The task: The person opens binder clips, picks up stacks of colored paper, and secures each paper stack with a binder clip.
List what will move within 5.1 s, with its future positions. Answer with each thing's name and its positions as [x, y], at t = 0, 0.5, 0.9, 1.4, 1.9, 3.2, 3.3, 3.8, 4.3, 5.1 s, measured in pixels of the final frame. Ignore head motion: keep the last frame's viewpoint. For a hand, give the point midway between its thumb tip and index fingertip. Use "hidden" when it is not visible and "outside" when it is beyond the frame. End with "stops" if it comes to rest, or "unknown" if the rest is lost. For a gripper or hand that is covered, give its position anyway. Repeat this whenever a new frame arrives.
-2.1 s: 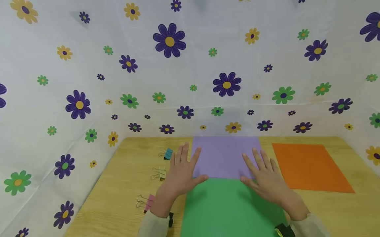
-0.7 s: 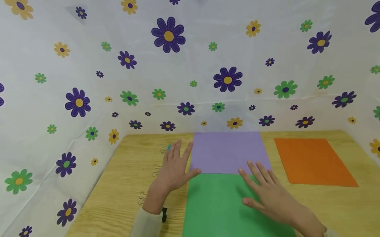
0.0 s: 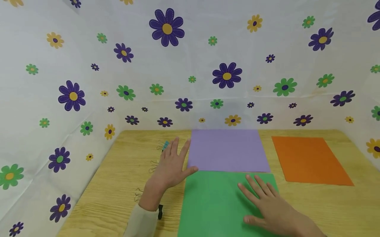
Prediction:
right hand: [231, 196] [234, 199] [234, 202] stops

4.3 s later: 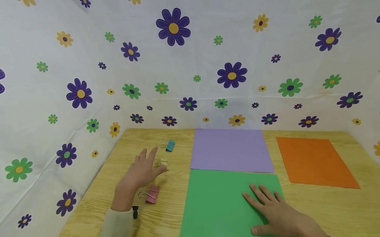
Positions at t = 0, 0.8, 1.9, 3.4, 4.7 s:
left hand: [157, 155] [155, 163] [151, 157] [152, 160] [153, 153]

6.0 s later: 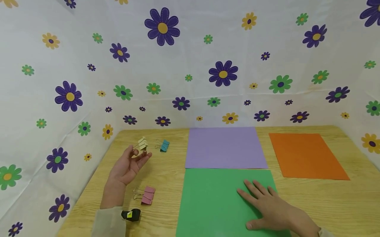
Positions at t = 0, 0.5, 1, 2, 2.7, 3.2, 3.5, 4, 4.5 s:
yellow binder clip: [142, 144] [144, 145] [149, 146] [145, 143] [140, 142] [137, 141] stops
left hand: [132, 147] [137, 145] [141, 149] [135, 146] [132, 149] stops

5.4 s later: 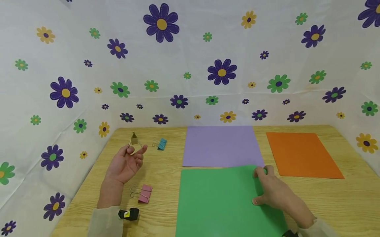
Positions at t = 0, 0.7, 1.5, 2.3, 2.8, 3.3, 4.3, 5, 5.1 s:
green paper stack: [227, 201] [228, 202] [226, 201] [224, 201] [224, 199] [227, 190] [235, 171] [235, 151] [235, 151]
left hand: [127, 146] [126, 146] [126, 146] [125, 146] [126, 146] [126, 146] [126, 145] [134, 136] [135, 135]
right hand: [243, 185] [244, 183] [248, 175] [246, 172] [246, 172] [249, 168] [260, 156] [261, 139] [261, 138]

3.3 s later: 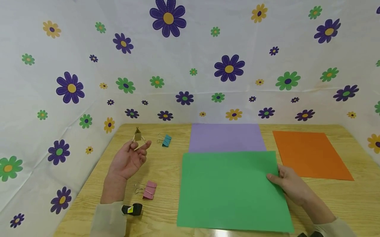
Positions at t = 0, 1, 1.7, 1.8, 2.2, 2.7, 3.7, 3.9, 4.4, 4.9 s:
yellow binder clip: [138, 135] [139, 135] [140, 129] [140, 129] [146, 130] [152, 133] [167, 140] [170, 142] [177, 146] [180, 148]
green paper stack: [232, 188] [241, 170] [241, 150] [241, 149] [245, 153] [246, 151] [246, 152] [247, 152] [246, 155] [245, 157]
left hand: [131, 142] [131, 142] [139, 132] [140, 132] [144, 132] [148, 134] [159, 141] [162, 143] [166, 147] [166, 150]
right hand: [255, 167] [266, 155] [268, 138] [268, 137] [271, 138] stops

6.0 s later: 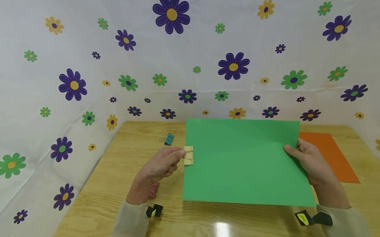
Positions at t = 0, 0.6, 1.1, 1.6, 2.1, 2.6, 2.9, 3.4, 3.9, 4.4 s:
yellow binder clip: [188, 155] [187, 156] [188, 155] [186, 155] [185, 158] [183, 159] [182, 158] stops
green paper stack: [245, 161] [244, 160] [244, 160] [238, 160] [237, 160] [236, 164] [237, 166] [237, 164] stops
right hand: [272, 141] [271, 141] [271, 141] [268, 143] [269, 143] [265, 149] [264, 152] [265, 146] [263, 141] [260, 149]

